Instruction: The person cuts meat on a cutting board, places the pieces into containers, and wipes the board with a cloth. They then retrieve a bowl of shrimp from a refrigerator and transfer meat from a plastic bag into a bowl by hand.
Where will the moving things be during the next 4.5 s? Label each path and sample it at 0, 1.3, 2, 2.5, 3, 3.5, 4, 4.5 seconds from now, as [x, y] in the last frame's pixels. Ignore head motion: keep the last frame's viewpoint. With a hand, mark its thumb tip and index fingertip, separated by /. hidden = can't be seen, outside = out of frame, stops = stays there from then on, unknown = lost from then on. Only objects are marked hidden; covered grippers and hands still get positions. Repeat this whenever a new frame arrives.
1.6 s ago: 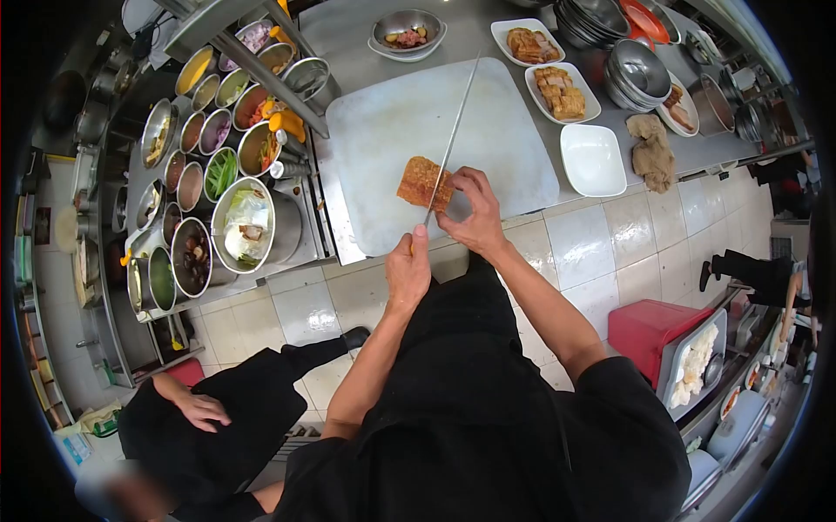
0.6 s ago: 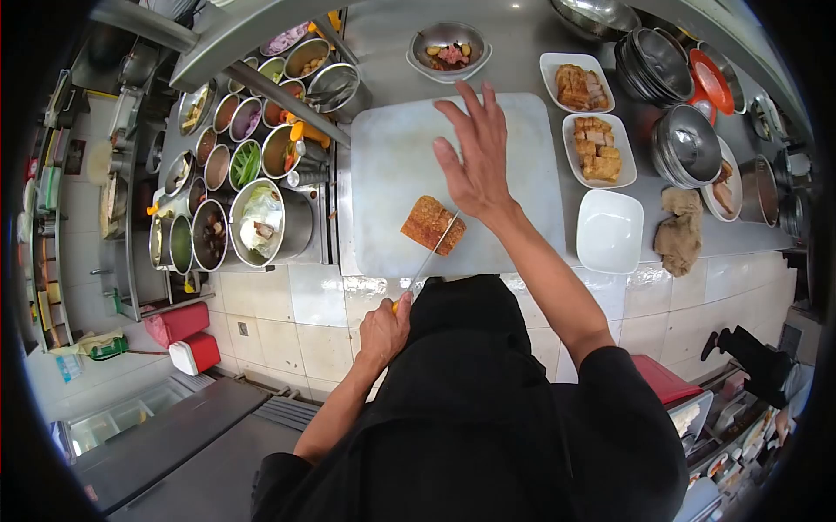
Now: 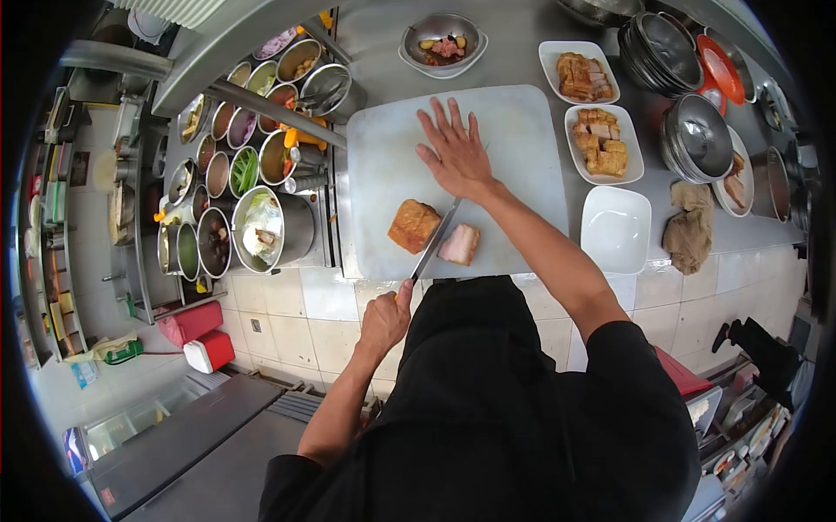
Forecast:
long knife with yellow handle: [432, 244] [425, 218] [421, 244] [437, 206] [365, 223] [411, 217] [405, 217] [418, 199]
roast pork belly piece: [414, 226] [389, 239] [363, 236] [363, 236] [354, 236] [366, 247] [367, 248] [376, 240]
left hand: [408, 280]/[396, 306] [385, 287]/[389, 307] [399, 280]/[391, 302] [408, 252]/[401, 282] [348, 287]/[365, 312] [376, 287]/[384, 308] [379, 285]/[388, 307] [393, 267]/[399, 290]
right hand: [418, 146]/[422, 109] [427, 246]/[426, 218] [368, 139]/[376, 87] [464, 123]/[471, 98] [405, 234]/[399, 202] [421, 238]/[421, 212] [417, 237]/[414, 214] [423, 236]/[417, 218]

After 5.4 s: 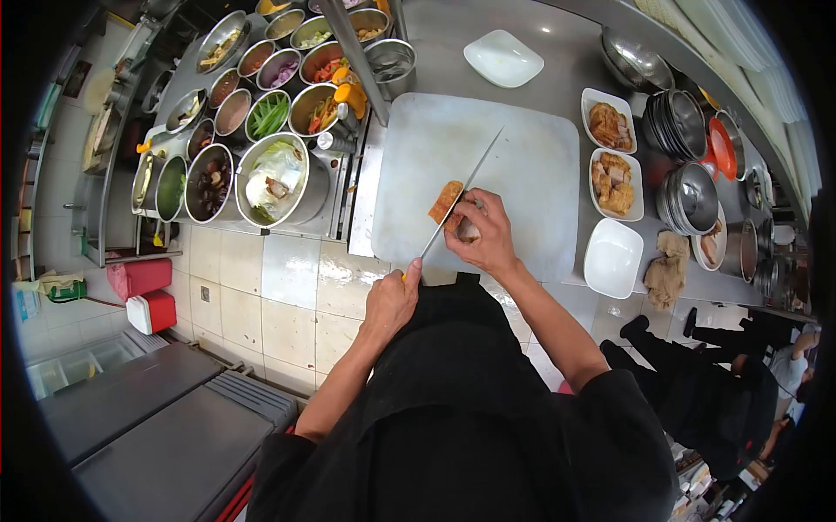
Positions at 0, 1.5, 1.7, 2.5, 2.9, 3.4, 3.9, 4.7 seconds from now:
long knife with yellow handle: [453, 206] [380, 189] [362, 203] [370, 221] [364, 225] [457, 248] [470, 260] [490, 240]
roast pork belly piece: [445, 202] [416, 189] [411, 180] stops
pork belly slice: [488, 246] [488, 246] [488, 246] [488, 246] [493, 241] [498, 234] [499, 232] [503, 229]
pork belly slice: [492, 218] [492, 218] [473, 224] [446, 209] [443, 195] stops
left hand: [416, 258]/[404, 287] [352, 238]/[360, 281] [335, 259]/[345, 299] [334, 273]/[336, 308] [329, 283]/[333, 317] [402, 298]/[388, 322] [424, 311]/[398, 335] [444, 293]/[422, 317]
right hand: [453, 223]/[458, 206] [428, 216]/[449, 158] [465, 231]/[488, 171] [432, 222]/[453, 170] [460, 221]/[508, 194] [497, 251]/[518, 218] [498, 247]/[512, 223] [500, 256]/[525, 226]

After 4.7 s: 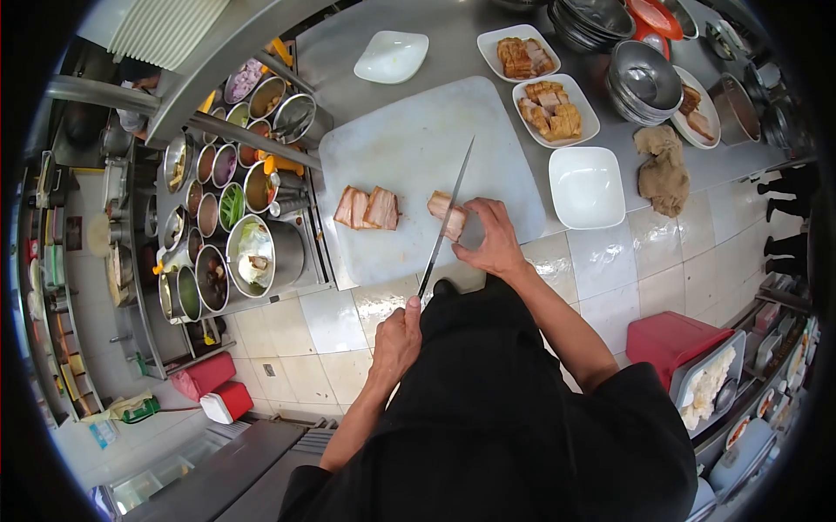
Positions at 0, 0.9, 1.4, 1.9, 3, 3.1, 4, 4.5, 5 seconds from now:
long knife with yellow handle: [441, 230] [428, 212] [432, 216] [379, 233] [379, 251] [375, 254] [362, 261] [409, 243] [411, 225]
pork belly slice: [447, 214] [447, 209] [444, 209] [437, 210] hidden hidden [486, 148] stops
pork belly slice: [381, 207] [381, 207] [381, 207] [381, 207] [381, 207] [381, 207] [416, 213] stops
left hand: [412, 296]/[410, 324] [398, 281]/[400, 311] [404, 279]/[405, 309] [368, 305]/[383, 334] [373, 323]/[394, 347] [371, 325]/[393, 349] [358, 331]/[380, 357] [387, 311]/[392, 335] [387, 291]/[390, 322]
right hand: [460, 239]/[468, 201] [447, 220]/[453, 189] [447, 222]/[452, 189] [440, 226]/[427, 192] [471, 158]/[464, 144] [469, 161]/[462, 144] [411, 233]/[405, 202] [439, 235]/[436, 193] [437, 230]/[440, 198]

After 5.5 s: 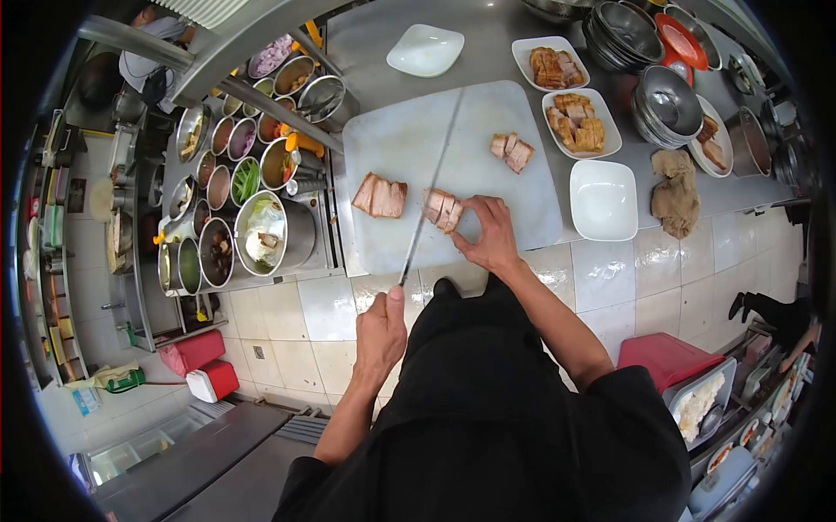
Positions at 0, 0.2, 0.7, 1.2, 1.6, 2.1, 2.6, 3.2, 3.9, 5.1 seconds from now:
long knife with yellow handle: [426, 206] [425, 225] [385, 215] [380, 249] [360, 253] [347, 261] [403, 237] [411, 227] [388, 193] [363, 260]
pork belly slice: [443, 210] [440, 210] [425, 208] [456, 205] [480, 203] [509, 201] stops
pork belly slice: [389, 200] [389, 200] [389, 200] [389, 200] [389, 200] [413, 203] [419, 218] stops
left hand: [394, 284]/[395, 312] [401, 282]/[396, 312] [366, 287]/[380, 316] [371, 317]/[390, 347] [355, 320]/[377, 346] [347, 328]/[371, 352] [378, 304]/[387, 329] [384, 282]/[380, 311] [363, 288]/[371, 308] [358, 325]/[379, 349]
right hand: [459, 230]/[466, 201] [458, 226]/[465, 197] [422, 215]/[418, 185] [432, 219]/[429, 206] [467, 213]/[460, 191] [414, 218]/[403, 193] [435, 231]/[432, 195] [437, 234]/[443, 205] [438, 234]/[446, 209] [405, 230]/[395, 208]

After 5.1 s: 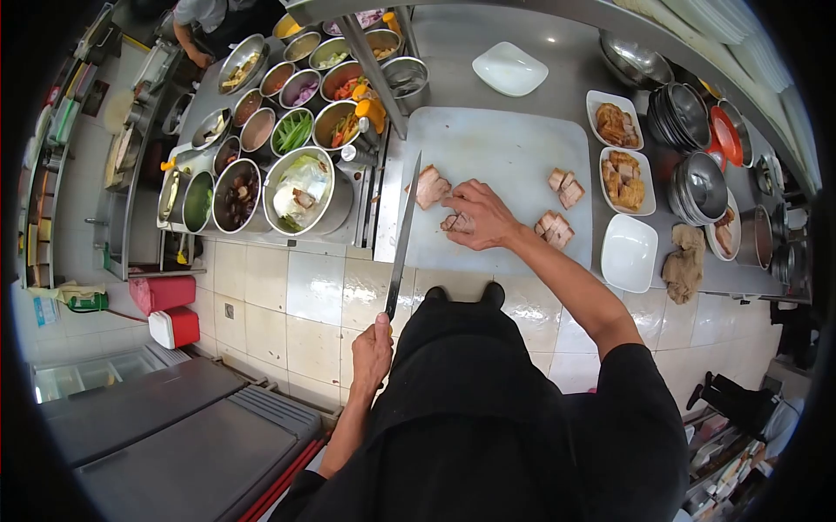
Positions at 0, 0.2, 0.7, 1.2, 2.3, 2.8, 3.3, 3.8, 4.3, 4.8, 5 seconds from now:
long knife with yellow handle: [401, 248] [396, 246] [401, 250] [394, 251] [409, 227] [438, 211] [435, 218] [443, 198] [435, 181] [430, 199] [424, 213]
roast pork belly piece: [431, 188] [431, 188] [431, 188] [431, 188] [453, 192] [447, 198] stops
pork belly slice: [457, 223] [457, 224] [454, 225] hidden [511, 235] stops
left hand: [380, 312]/[391, 341] [377, 309]/[388, 338] [381, 310]/[391, 338] [377, 312]/[387, 340] [370, 290]/[376, 318] [407, 262]/[406, 292] [411, 268]/[398, 298] [423, 240]/[411, 273] [418, 228]/[410, 263] [410, 247]/[405, 282] [399, 264]/[393, 299]
right hand: [454, 230]/[450, 207] [453, 230]/[453, 212] [456, 243]/[448, 221] [479, 245]/[479, 231] [454, 212]/[460, 179] [454, 208]/[463, 179] [453, 210]/[456, 190] [450, 213]/[454, 189] [450, 215]/[457, 186] [442, 207]/[448, 181] [442, 205]/[447, 181]

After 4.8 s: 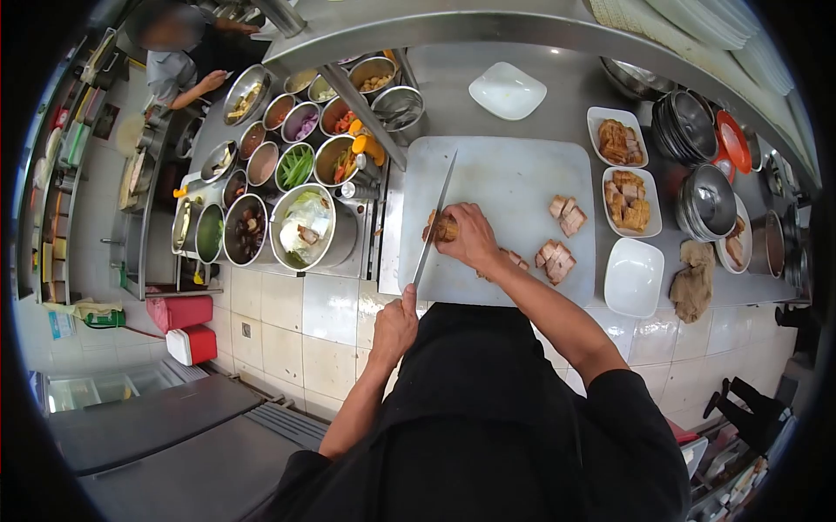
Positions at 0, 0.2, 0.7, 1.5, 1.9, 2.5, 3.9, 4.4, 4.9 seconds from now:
long knife with yellow handle: [431, 231] [426, 246] [432, 234] [446, 243] [444, 250] [426, 232] [359, 205] stops
roast pork belly piece: [441, 228] [441, 229] [440, 231] [443, 233] [444, 233] [448, 237] [444, 243] [503, 267] [507, 271]
pork belly slice: [512, 261] [512, 261] [512, 261] [512, 261] [512, 261] [512, 261] [512, 261] [496, 281] [497, 283]
left hand: [410, 282]/[408, 314] [399, 299]/[395, 331] [412, 280]/[407, 309] [421, 296]/[417, 325] [421, 300]/[415, 334] [402, 286]/[407, 320] [431, 235]/[431, 229] [492, 261]/[489, 249] [499, 269]/[503, 261]
right hand: [442, 240]/[447, 214] [442, 238]/[446, 213] [440, 246]/[444, 218] [461, 249]/[464, 225] [458, 250]/[462, 227] [457, 257]/[460, 220] [458, 249]/[467, 247] [517, 275]/[528, 272] [517, 284]/[529, 275]

